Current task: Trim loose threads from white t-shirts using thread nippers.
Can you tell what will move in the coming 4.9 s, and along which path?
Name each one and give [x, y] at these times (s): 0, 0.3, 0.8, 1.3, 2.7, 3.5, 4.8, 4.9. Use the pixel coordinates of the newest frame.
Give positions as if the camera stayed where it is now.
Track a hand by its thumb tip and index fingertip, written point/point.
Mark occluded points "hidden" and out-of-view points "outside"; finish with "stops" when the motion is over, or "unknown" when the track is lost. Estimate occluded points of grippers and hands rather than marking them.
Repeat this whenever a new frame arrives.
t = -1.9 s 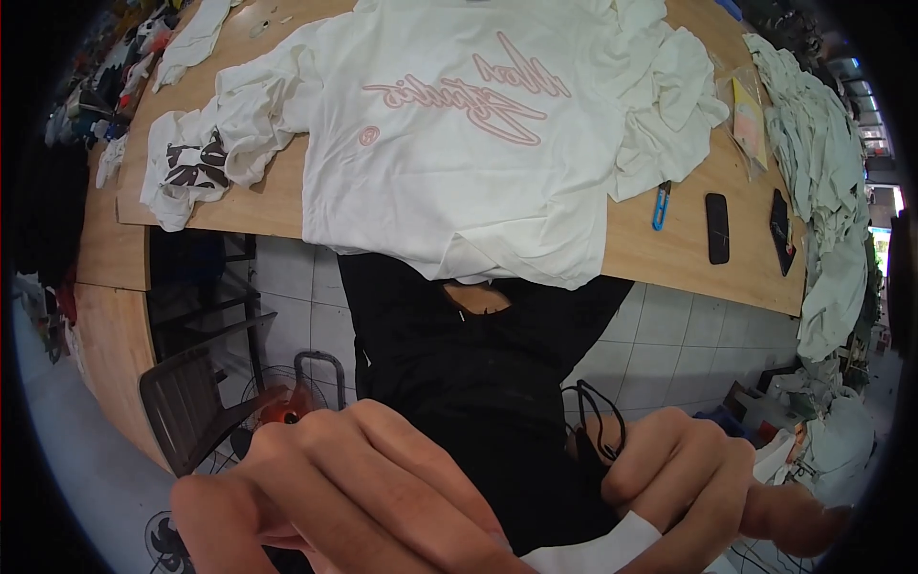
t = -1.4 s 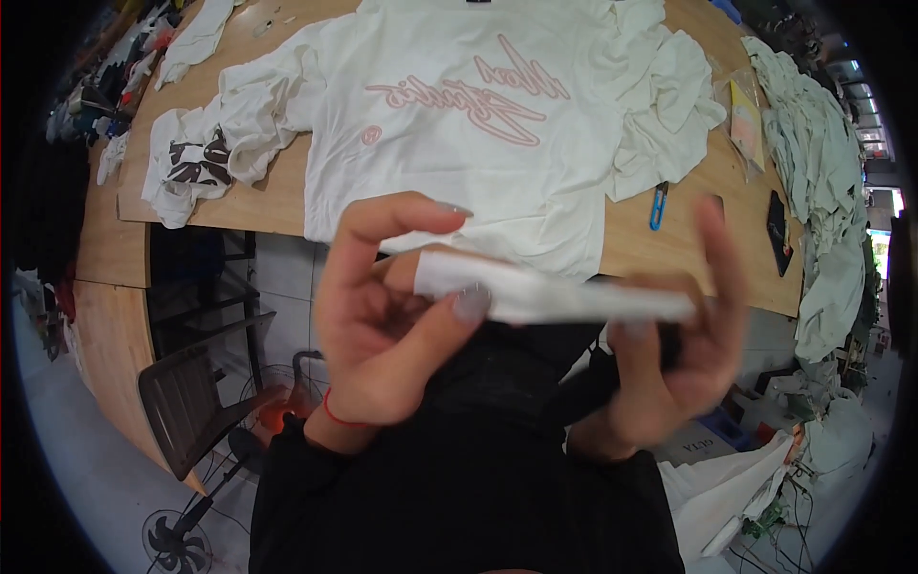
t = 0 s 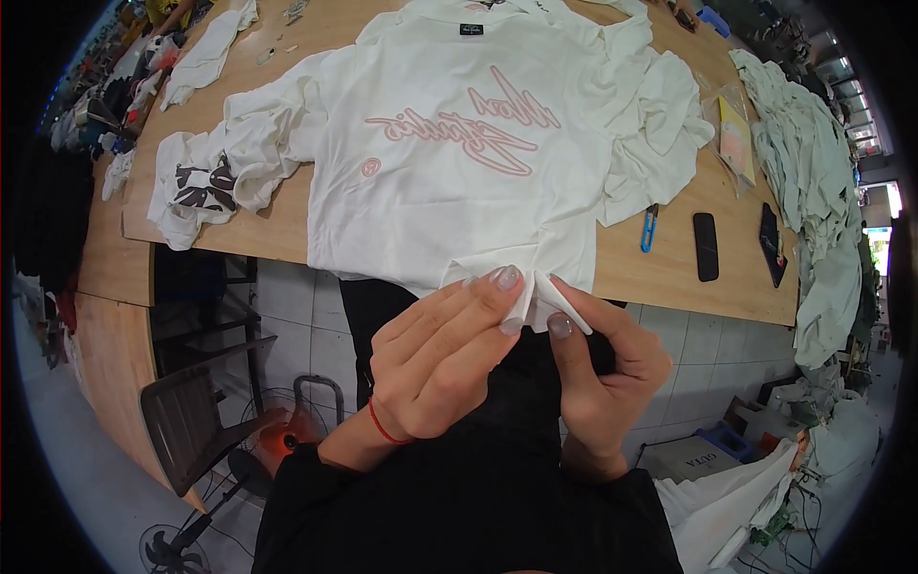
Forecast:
white tissue: [542, 301] [544, 306] [527, 310] [515, 339] [644, 526] [648, 526] [541, 333] [533, 327]
black face mask: hidden hidden [588, 322] [583, 339] [621, 454] [638, 442] [590, 337] [595, 338]
left hand: [504, 320]/[500, 319] [506, 326]/[511, 317] [503, 306]/[504, 275] [494, 328]/[513, 318] [430, 375]/[436, 315] [409, 369]/[394, 283] [504, 316]/[523, 305] [495, 314]/[517, 302]
right hand: [555, 317]/[561, 284] [542, 324]/[554, 288] [548, 308]/[549, 282] [532, 325]/[530, 303] outside outside/[736, 556] [552, 315]/[578, 290] [557, 315]/[580, 274]

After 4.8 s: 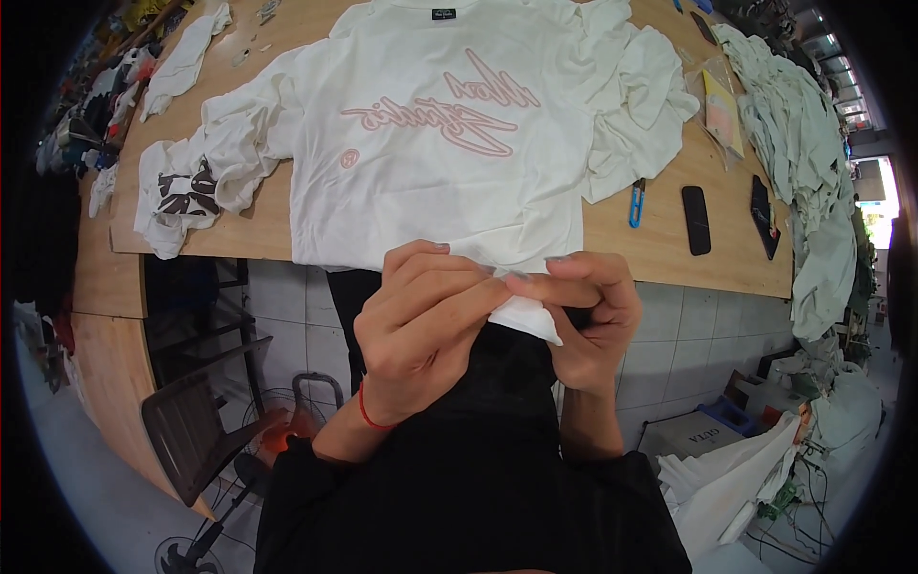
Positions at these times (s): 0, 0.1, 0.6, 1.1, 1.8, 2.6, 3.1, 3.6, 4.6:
white tissue: [525, 314] [516, 309] [500, 321] [462, 341] [498, 293] [502, 360] [412, 520] [393, 525] [354, 255]
black face mask: [577, 316] [582, 316] [615, 358] [599, 375] [551, 328] [590, 352] [610, 364] [611, 362] [614, 351]
left hand: [486, 298]/[503, 285] [476, 297]/[496, 283] [458, 307]/[477, 289] [457, 307]/[446, 314] [478, 313]/[492, 298] [481, 365]/[485, 343] [441, 533]/[433, 520] [419, 548]/[422, 556] [354, 266]/[344, 255]
right hand: [536, 294]/[560, 267] [541, 294]/[561, 251] [618, 300]/[630, 280] [608, 321]/[618, 298] [498, 316]/[506, 282] [507, 353]/[513, 336] [661, 299]/[668, 260] [666, 292]/[672, 252] [662, 277]/[673, 238]

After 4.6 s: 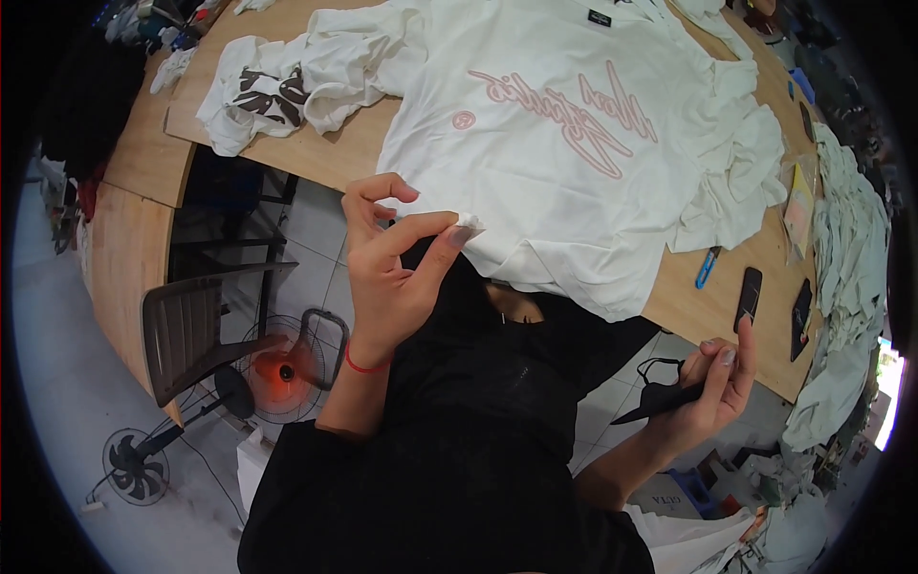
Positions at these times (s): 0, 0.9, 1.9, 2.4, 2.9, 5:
white tissue: [468, 225] [317, 239] hidden hidden hidden hidden
black face mask: [663, 400] [654, 379] [577, 305] [572, 262] [578, 275] hidden
left hand: [463, 236]/[457, 221] [321, 222]/[315, 225] [569, 290]/[567, 293] [561, 281]/[556, 272] [556, 318]/[567, 292] [541, 541]/[595, 485]
right hand: [728, 350]/[747, 319] [717, 327]/[726, 299] [613, 330]/[608, 322] [566, 328]/[587, 308] [581, 323]/[580, 296] unknown

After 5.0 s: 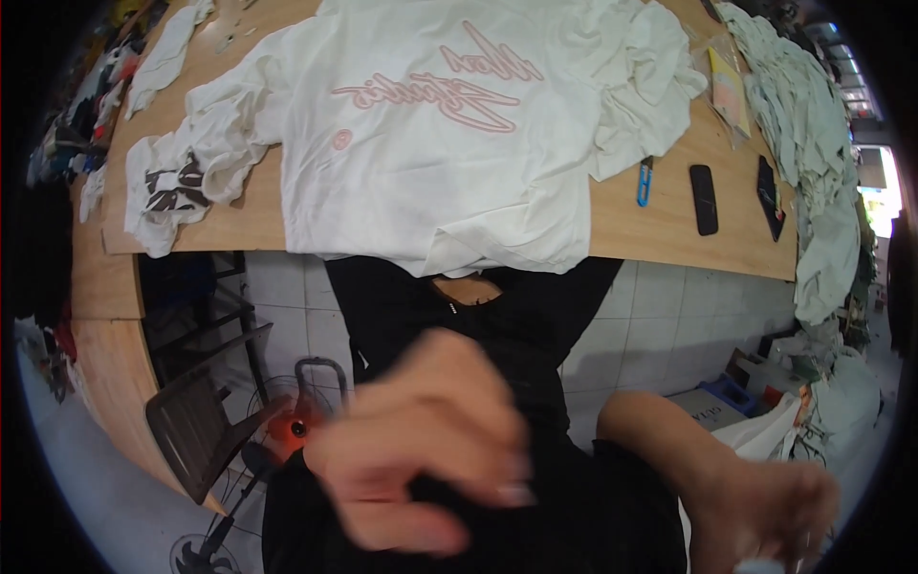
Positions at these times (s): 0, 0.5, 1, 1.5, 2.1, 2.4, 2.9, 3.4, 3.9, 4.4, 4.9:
left hand: [439, 556]/[499, 485] [613, 547]/[604, 554] [542, 415]/[574, 366] [367, 199]/[350, 158] [360, 209]/[341, 168] [363, 208]/[342, 168] [366, 208]/[348, 169] [357, 210]/[342, 179] [311, 285]/[306, 281] [532, 295]/[542, 297] [504, 291]/[519, 279]

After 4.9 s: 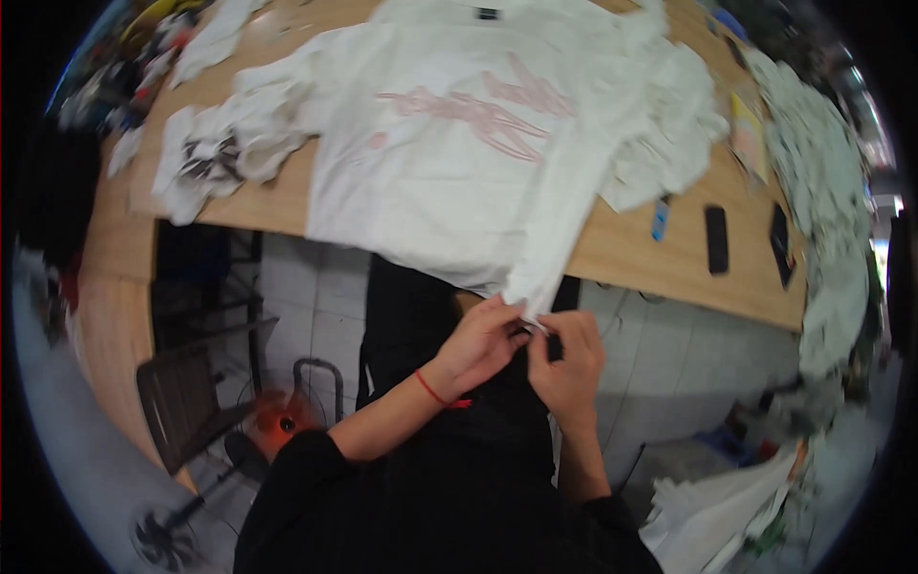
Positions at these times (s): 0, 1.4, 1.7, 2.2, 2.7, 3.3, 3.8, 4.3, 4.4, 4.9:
white t-shirt with pink lettering: [466, 132] [464, 142] [464, 143] [467, 142] [468, 131] [486, 133] [480, 155] [481, 152] [494, 151] [498, 169]
blue thread nippers: [660, 218] [660, 222] [648, 236] [619, 284] [487, 250] [569, 302] [520, 351] [562, 336] [595, 364] [516, 378]
left hand: [519, 303]/[534, 295] [376, 255]/[418, 250] [414, 247]/[437, 248] [443, 250]/[459, 245] [446, 257]/[466, 248] [402, 284]/[415, 259] [441, 268]/[474, 258] [429, 250]/[466, 222] [419, 320]/[448, 259] [410, 296]/[448, 273]
right hand: [541, 331]/[542, 321] [649, 245]/[661, 231] [650, 259]/[658, 253] [604, 298]/[623, 262] [479, 250]/[482, 227] [573, 270]/[565, 248] [521, 316]/[512, 302] [552, 301]/[551, 289] [588, 310]/[592, 305] [515, 353]/[513, 344]

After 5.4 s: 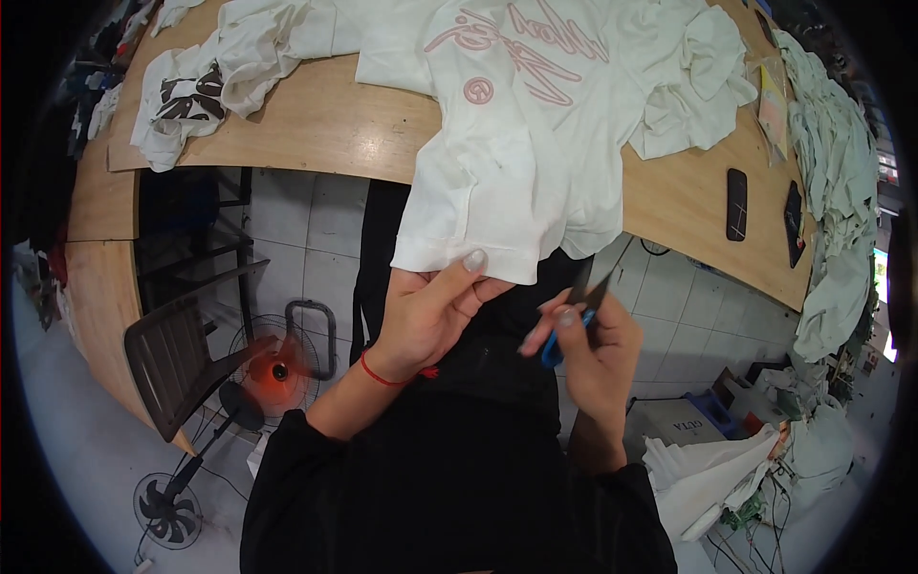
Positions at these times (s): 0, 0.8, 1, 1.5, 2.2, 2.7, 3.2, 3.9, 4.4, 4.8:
blue thread nippers: [577, 314] [528, 320] [528, 320] [532, 318] [533, 306] [530, 306] [530, 304] [550, 299] [552, 299] [559, 299]
left hand: [475, 255]/[480, 197] [481, 284]/[479, 219] [479, 284]/[477, 219] [483, 283]/[480, 215] [494, 283]/[483, 216] [496, 286]/[489, 226] [496, 286]/[488, 227] [489, 288]/[472, 215] [492, 290]/[479, 225] [494, 291]/[482, 224]
right hand: [570, 303]/[561, 299] [510, 312]/[496, 318] [509, 312]/[495, 317] [512, 307]/[498, 313] [512, 296]/[524, 306] [537, 287]/[518, 311] [536, 277]/[521, 315] [514, 290]/[560, 271] stops

